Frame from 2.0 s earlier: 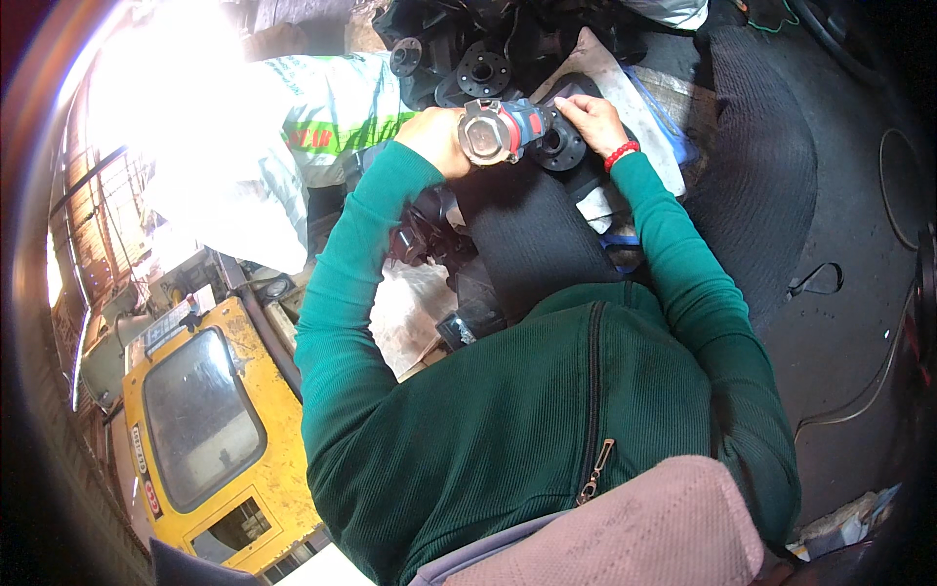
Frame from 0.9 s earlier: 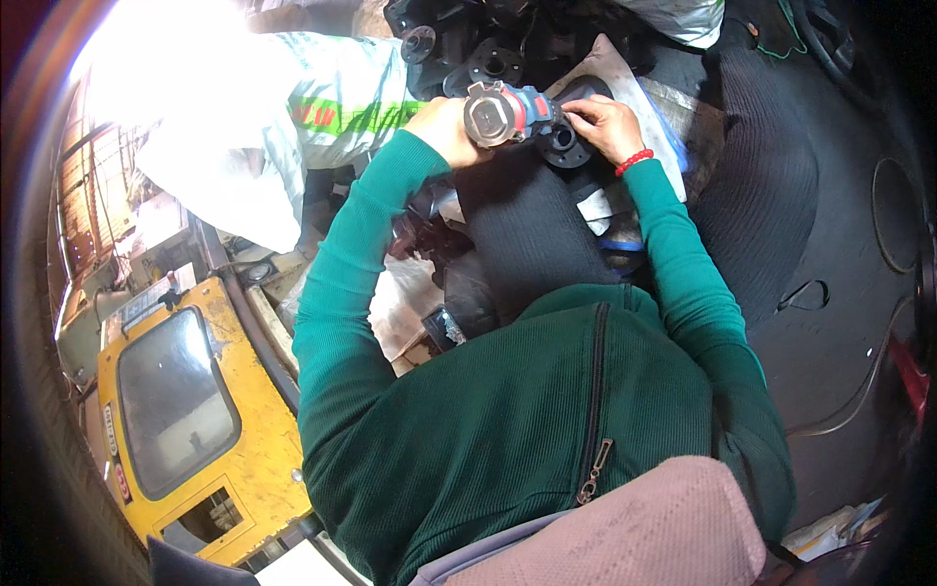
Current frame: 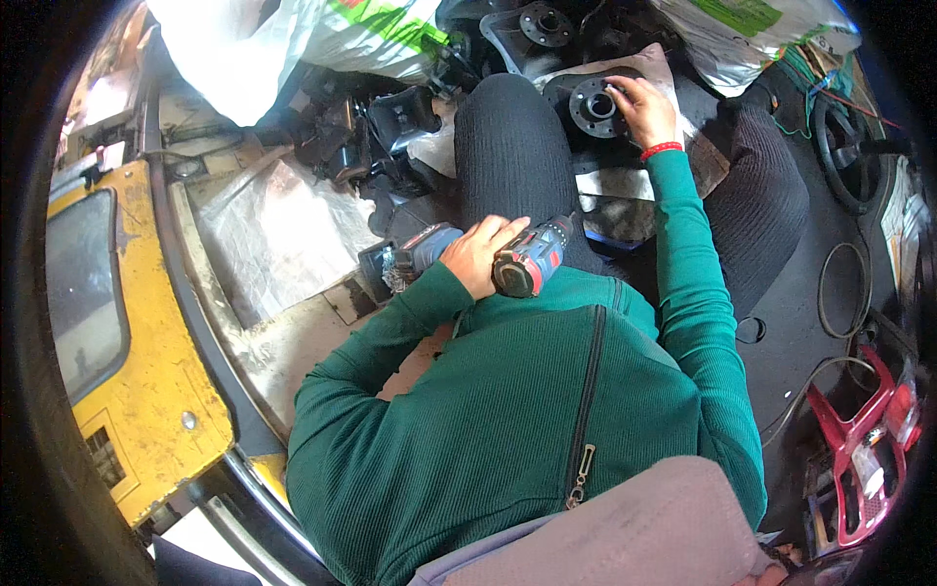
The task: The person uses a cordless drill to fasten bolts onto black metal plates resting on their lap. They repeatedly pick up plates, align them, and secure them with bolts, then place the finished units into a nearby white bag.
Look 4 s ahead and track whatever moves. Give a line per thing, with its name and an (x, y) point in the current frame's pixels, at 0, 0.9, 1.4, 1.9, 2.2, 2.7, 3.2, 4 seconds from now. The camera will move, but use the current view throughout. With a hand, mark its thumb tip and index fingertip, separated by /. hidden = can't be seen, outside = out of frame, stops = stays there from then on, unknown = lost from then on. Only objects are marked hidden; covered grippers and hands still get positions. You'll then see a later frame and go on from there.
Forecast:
blue and red cordless drill: (527, 259) (532, 253) (532, 253) (532, 253) (532, 253) (532, 253) (532, 253) (514, 220)
left hand: (513, 274)/(525, 222) (624, 141)/(608, 66) (611, 146)/(610, 78) (608, 149)/(617, 92) (608, 148)/(618, 90) (608, 150)/(601, 82) (580, 140)/(567, 67) (507, 249)/(520, 192)
right hand: (611, 91)/(611, 81) (623, 84)/(618, 73) (637, 106)/(638, 102) (632, 111)/(633, 105) (631, 109)/(633, 104) (631, 108)/(634, 104) (681, 114)/(677, 113) (632, 161)/(618, 153)

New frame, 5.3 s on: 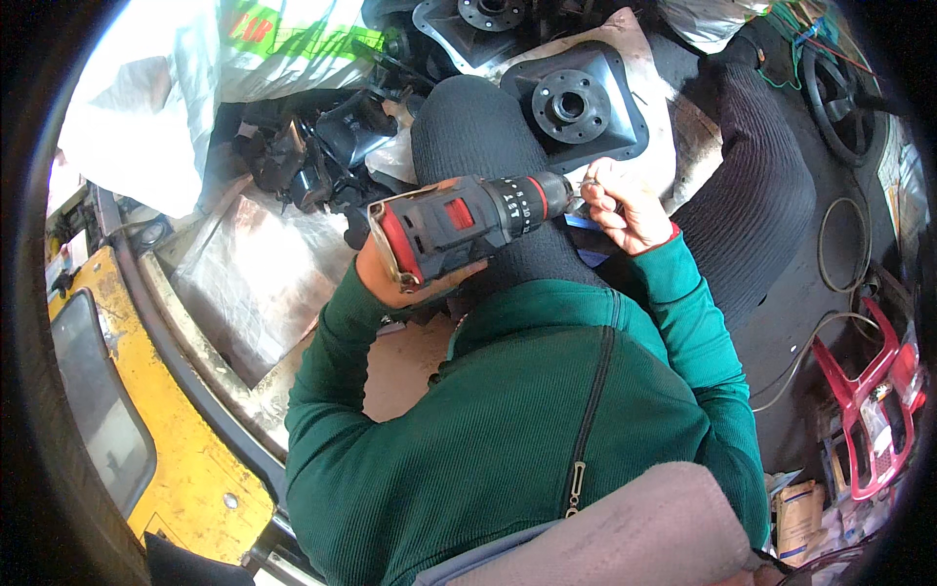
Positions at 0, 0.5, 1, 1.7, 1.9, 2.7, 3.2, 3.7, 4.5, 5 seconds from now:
blue and red cordless drill: (457, 224) (472, 253) (444, 205) (431, 168) (437, 157) (525, 133) (545, 147) (530, 129) (456, 169) (459, 163)
handful of small silver bolts: (589, 182) (586, 191) hidden hidden hidden hidden hidden hidden hidden (603, 143)
left hand: (474, 272)/(475, 193) (474, 277)/(478, 207) (469, 260)/(448, 204) (459, 213)/(438, 174) (468, 201)/(446, 153) (507, 174)/(503, 134) (529, 187)/(556, 96) (528, 172)/(524, 114) (485, 231)/(462, 172) (495, 228)/(475, 191)
right hand: (601, 174)/(587, 172) (591, 179)/(580, 181) (619, 143)/(587, 146) (582, 83)/(573, 78) (584, 80)/(572, 79) (582, 80)/(567, 80) (580, 85)/(569, 80) (598, 75)/(596, 73) (650, 96)/(645, 95) (610, 136)/(605, 130)

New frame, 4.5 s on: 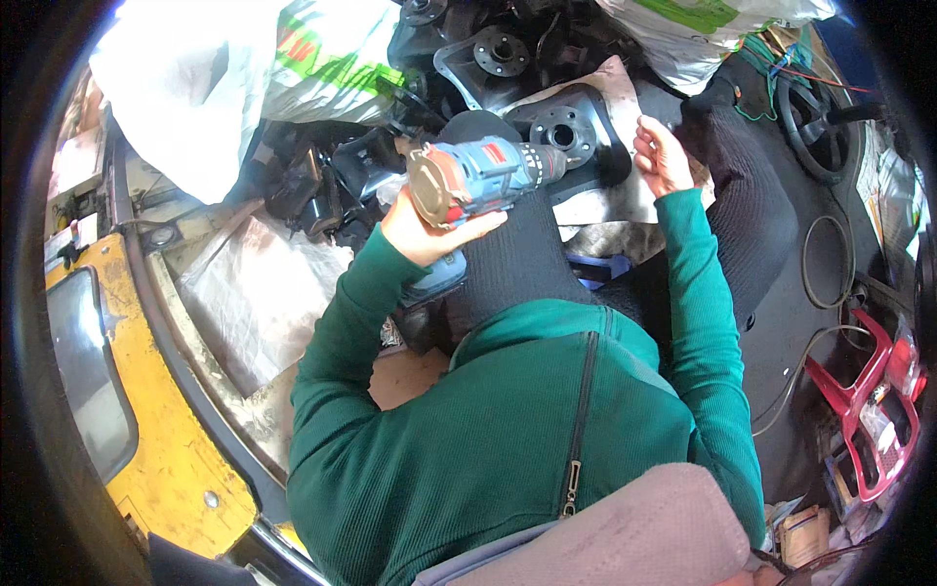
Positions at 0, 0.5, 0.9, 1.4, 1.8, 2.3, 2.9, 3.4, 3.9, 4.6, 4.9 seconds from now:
blue and red cordless drill: (473, 177) (471, 172) (463, 169) (478, 236) (452, 189) (468, 174) (487, 203) (493, 210) (472, 187) (496, 206) (489, 193)
left hand: (497, 227)/(479, 179) (506, 221)/(489, 194) (498, 216)/(484, 183) (477, 241)/(485, 196) (484, 224)/(460, 175) (495, 203)/(481, 163) (478, 218)/(483, 175) (510, 219)/(517, 152) (496, 220)/(476, 170) (515, 248)/(498, 177) (518, 235)/(499, 161)
right hand: (637, 129)/(632, 129) (602, 159)/(598, 155) (598, 158)/(588, 152) (573, 167)/(561, 167) (566, 172)/(550, 183) (585, 150)/(582, 160) (575, 153)/(583, 176) (574, 160)/(588, 182) (628, 138)/(639, 146) (612, 137)/(606, 142) (600, 137)/(592, 145)

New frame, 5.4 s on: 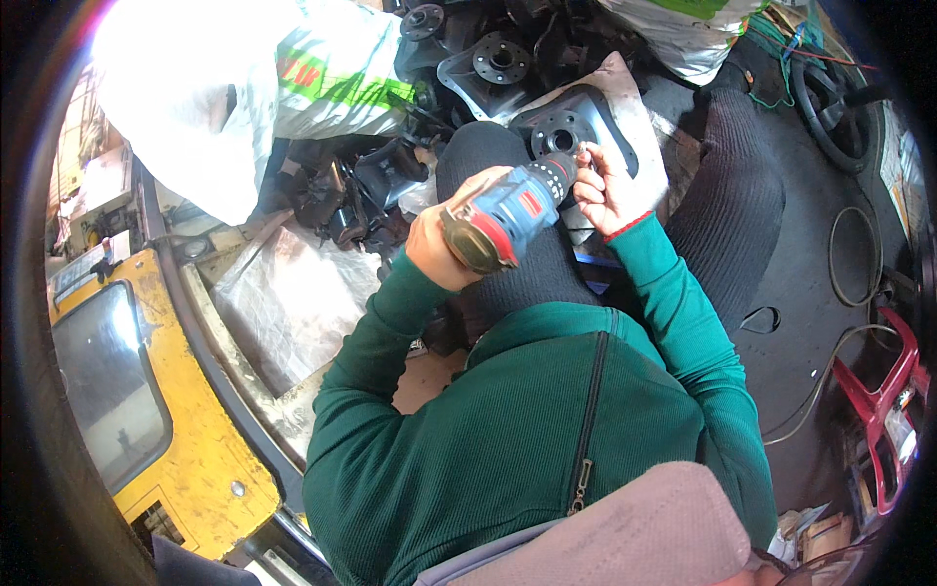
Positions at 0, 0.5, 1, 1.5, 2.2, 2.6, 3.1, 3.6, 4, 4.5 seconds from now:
blue and red cordless drill: (505, 215) (484, 182) (495, 144) (495, 149) (525, 142) (537, 298) (521, 284) stops
black domed plate with round flange: (571, 133) (571, 133) (564, 140) (565, 139) (575, 136) (582, 133) (436, 7) hidden hidden hidden
black domed square plate: hidden hidden hidden hidden hidden hidden hidden hidden (160, 139) (579, 149)
left hand: (504, 249)/(499, 183) (495, 221)/(473, 168) (501, 174)/(489, 140) (480, 171)/(496, 127) (505, 170)/(507, 143) (515, 319)/(531, 266) (238, 85)/(233, 85) (266, 44)/(255, 52) (132, 210)/(135, 205) (535, 103)/(543, 102)
right hand: (589, 147)/(587, 159) (590, 139)/(578, 144) (579, 123)/(581, 125) (577, 126)/(583, 139) (578, 122)/(589, 142) (605, 97)/(610, 114) (559, 16)/(549, 13) (811, 115)/(790, 88) unknown

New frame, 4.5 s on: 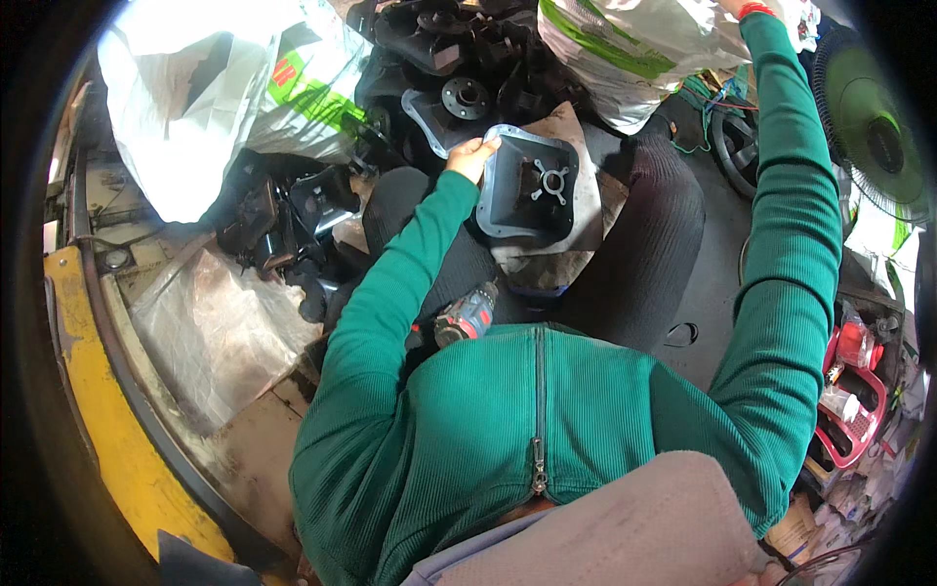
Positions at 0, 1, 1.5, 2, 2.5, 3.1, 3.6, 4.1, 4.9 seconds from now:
blue and red cordless drill: (464, 316) (464, 316) (464, 316) (464, 316) (464, 316) (431, 277) (459, 277) (462, 301) (448, 299)
handful of small silver bolts: hidden hidden hidden hidden (593, 232) (572, 249) (562, 256) (552, 261) (531, 255)
left hand: (487, 139)/(493, 139) (520, 163)/(520, 156) (514, 179)/(505, 161) (515, 171)/(516, 157) (472, 215)/(470, 184) (452, 328)/(446, 268) (485, 326)/(459, 257) (475, 324)/(478, 264) (472, 325)/(465, 266)
right hand: outside (557, 209)/(560, 190) (553, 182)/(555, 181) (548, 194)/(553, 204) (596, 207)/(584, 195) (581, 214)/(559, 197) (568, 217)/(539, 203) (550, 224)/(524, 219) (541, 213)/(517, 203)

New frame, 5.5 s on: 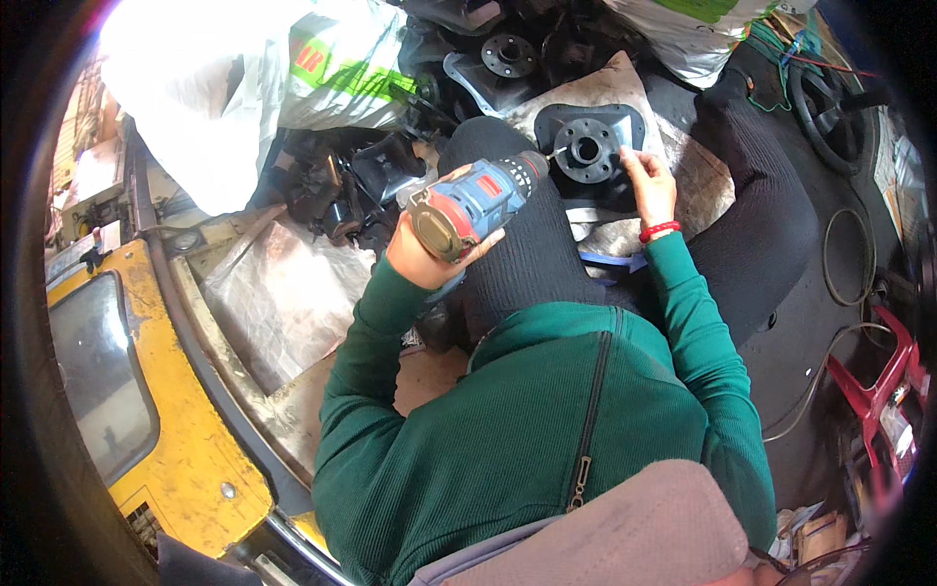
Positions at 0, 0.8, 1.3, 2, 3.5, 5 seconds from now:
blue and red cordless drill: (468, 207) (491, 164) (531, 129) (529, 144) (537, 278) (537, 278)
left hand: (500, 242)/(474, 176) (514, 204)/(484, 142) (528, 164)/(515, 130) (508, 173)/(509, 150) (596, 191)/(601, 121) (588, 191)/(605, 128)
right hand: (623, 155)/(627, 157) (605, 155)/(614, 143) (603, 154)/(611, 141) (602, 163)/(610, 149) (621, 157)/(618, 144) (619, 160)/(616, 145)

